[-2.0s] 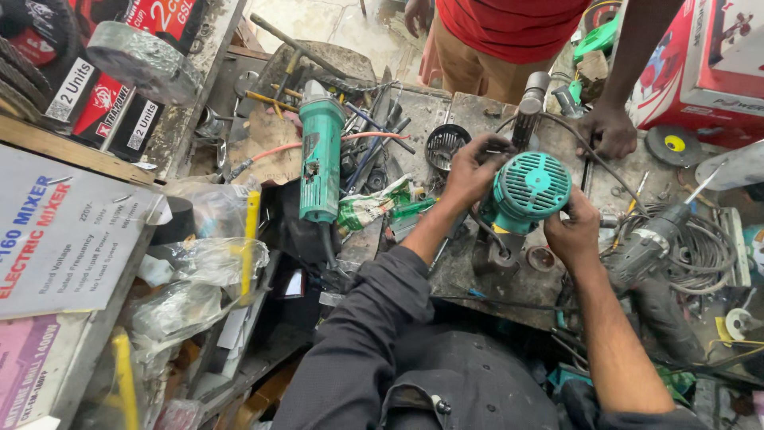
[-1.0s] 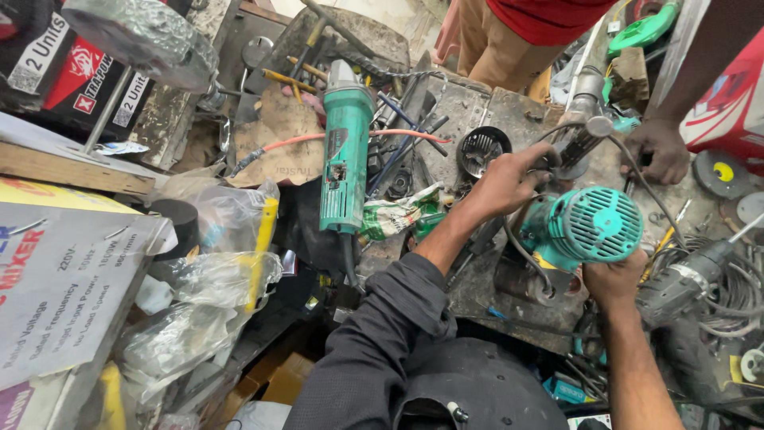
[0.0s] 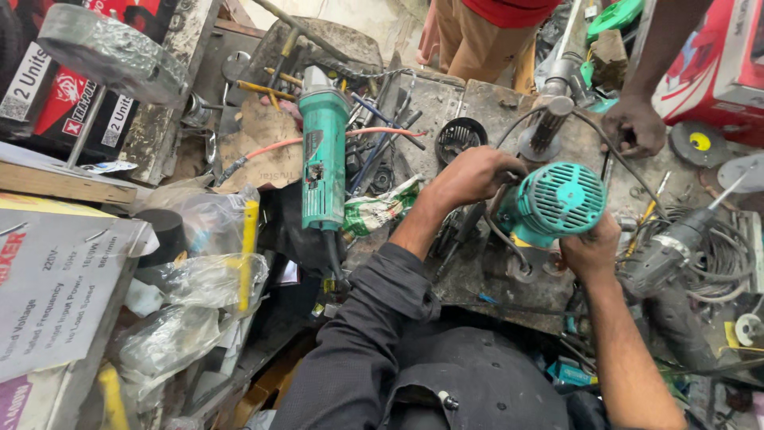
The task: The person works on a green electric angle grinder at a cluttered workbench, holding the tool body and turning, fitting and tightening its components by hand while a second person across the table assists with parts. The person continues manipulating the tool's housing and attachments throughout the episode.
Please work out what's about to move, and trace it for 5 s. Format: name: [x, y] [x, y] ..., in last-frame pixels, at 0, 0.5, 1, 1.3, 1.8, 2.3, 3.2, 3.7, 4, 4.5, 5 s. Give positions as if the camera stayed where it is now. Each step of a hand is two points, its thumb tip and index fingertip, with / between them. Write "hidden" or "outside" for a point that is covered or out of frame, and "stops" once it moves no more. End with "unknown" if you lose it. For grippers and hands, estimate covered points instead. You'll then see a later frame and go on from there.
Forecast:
black-handled screwdriver: [463, 232] [463, 232] [463, 232] [463, 232] [463, 232] [463, 232] [463, 232] [463, 232] [465, 222] [456, 264] [673, 272]
black cloth: [292, 233] [292, 233] [292, 233] [292, 233] [301, 238] [292, 251] [304, 251] [326, 274] stops
left hand: [508, 184]/[524, 172] [520, 180]/[527, 169] [523, 160]/[523, 147] [500, 191]/[490, 159] [321, 270]/[291, 259] [288, 260]/[289, 255] [276, 246]/[278, 231] [372, 295]/[347, 284] [469, 252]/[473, 220] [445, 282]/[458, 254] [648, 296]/[686, 262]
right hand: [568, 218]/[567, 205] [566, 234]/[572, 209] [578, 246]/[583, 224] [594, 262]/[606, 239] [445, 336]/[434, 308] [322, 286]/[291, 258] [350, 315]/[322, 288] [615, 302]/[602, 280] [627, 303]/[610, 285] [609, 293]/[600, 278] [662, 286]/[723, 265]

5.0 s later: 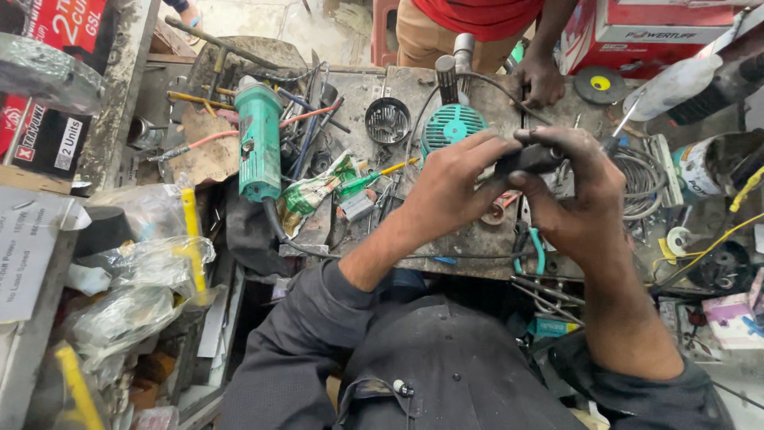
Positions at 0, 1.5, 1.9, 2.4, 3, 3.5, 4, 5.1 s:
green angle grinder with round vented cap: [452, 141] [454, 165] stops
black-handled screwdriver: [525, 160] [508, 137] [505, 139] [505, 149] [507, 138] [511, 158] [517, 149] [521, 150]
left hand: [507, 183]/[519, 142] [479, 115]/[477, 110] stops
right hand: [513, 171]/[538, 134] [487, 151]/[487, 123] [489, 162]/[485, 127] [484, 162]/[481, 132] [487, 165]/[482, 130] [486, 168]/[483, 136] [479, 160]/[486, 123] [488, 161]/[491, 129]

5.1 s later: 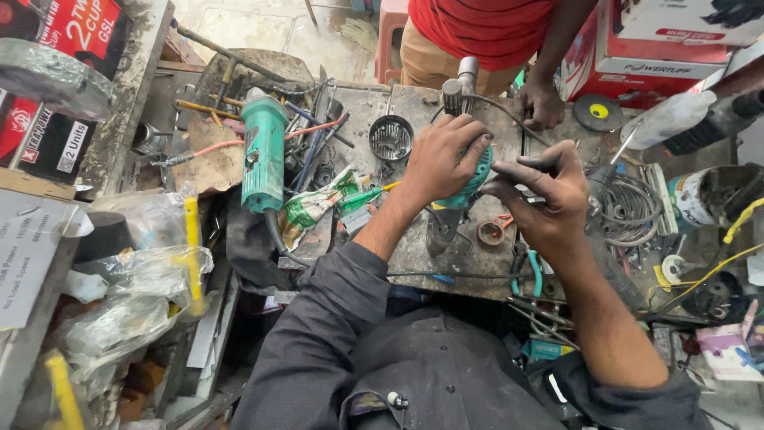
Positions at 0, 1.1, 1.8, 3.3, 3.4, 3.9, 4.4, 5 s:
black-handled screwdriver: [526, 179] [525, 173] [522, 171] [525, 174] [524, 169] [505, 182] [525, 175] [503, 183]
right hand: [494, 188]/[498, 157] [489, 194]/[490, 164] [490, 196]/[488, 159] [486, 190]/[494, 156] [495, 186]/[494, 158] [490, 195]/[484, 167] [490, 192]/[496, 160] [488, 195]/[485, 169]

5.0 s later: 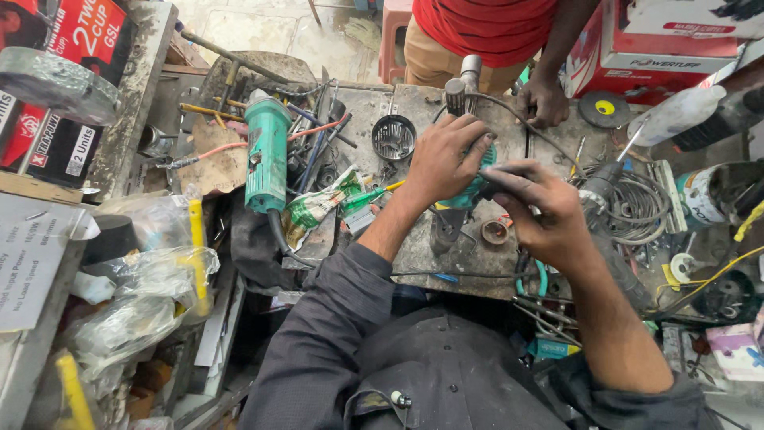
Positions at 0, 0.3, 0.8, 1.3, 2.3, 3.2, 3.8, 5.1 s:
green angle grinder with round vented cap: [463, 189] [463, 189] [464, 188] [463, 187] [465, 186] [463, 172] [475, 177] [478, 179]
black-handled screwdriver: [507, 184] [513, 173] [507, 183] [499, 186] [496, 184] [576, 155] [450, 92] [441, 114]
left hand: [487, 142]/[484, 138] [487, 141]/[485, 136] [487, 142]/[485, 135] [487, 141]/[485, 135] [485, 139]/[481, 136] [422, 139]/[429, 129] [442, 164]/[448, 148] [436, 168]/[449, 145]
right hand: [493, 196]/[490, 171] [493, 200]/[491, 169] [497, 195]/[498, 167] [497, 194]/[492, 171] [497, 195]/[492, 168] [581, 150]/[612, 126] [451, 83]/[462, 54] [455, 113]/[441, 87]

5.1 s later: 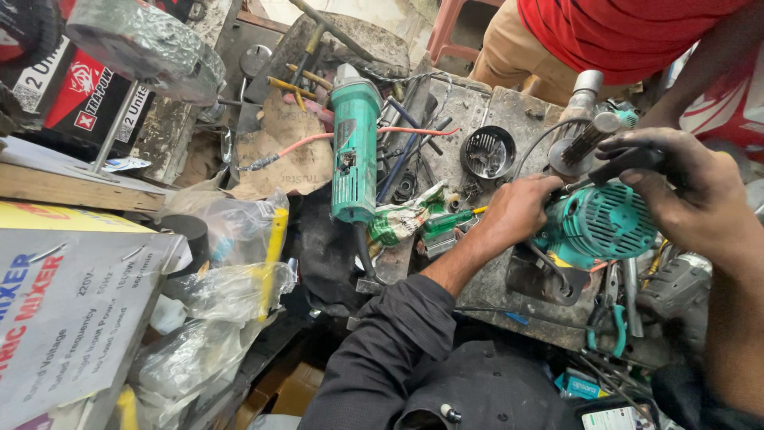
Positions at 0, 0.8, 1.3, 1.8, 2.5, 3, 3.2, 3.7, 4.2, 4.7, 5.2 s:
green angle grinder with round vented cap: [591, 229] [583, 237] [587, 248] [572, 241] [580, 239] stops
black-handled screwdriver: [611, 168] [626, 155] [626, 157] [597, 161] [610, 165] [586, 160] [605, 172] [602, 156] [599, 159] [606, 161] [602, 165]
left hand: [538, 203]/[560, 181] [575, 159]/[596, 133] [630, 163]/[603, 137] [583, 160]/[588, 138] [601, 173]/[622, 136] [565, 171]/[569, 143] [587, 192]/[615, 157] [595, 174]/[612, 124] [600, 167]/[584, 144] [600, 176]/[597, 152] [589, 195]/[605, 153]
right hand: [630, 173]/[625, 138] [586, 161]/[638, 145] [589, 168]/[625, 134] [564, 177]/[595, 136] [566, 193]/[584, 164] stops

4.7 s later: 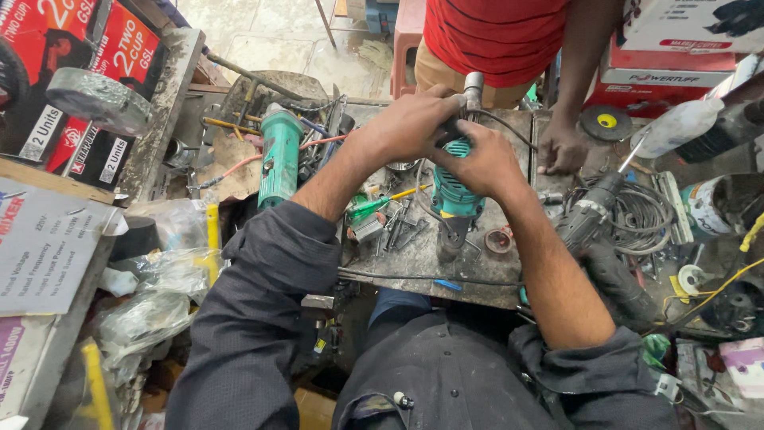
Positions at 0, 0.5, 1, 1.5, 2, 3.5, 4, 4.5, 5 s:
left hand: [450, 136]/[444, 119] [450, 153]/[449, 118] [448, 149]/[453, 104] [451, 135]/[445, 123] [454, 158]/[454, 126] [452, 141]/[447, 118] [458, 132]/[454, 109] [451, 152]/[463, 116] [454, 133]/[454, 105]

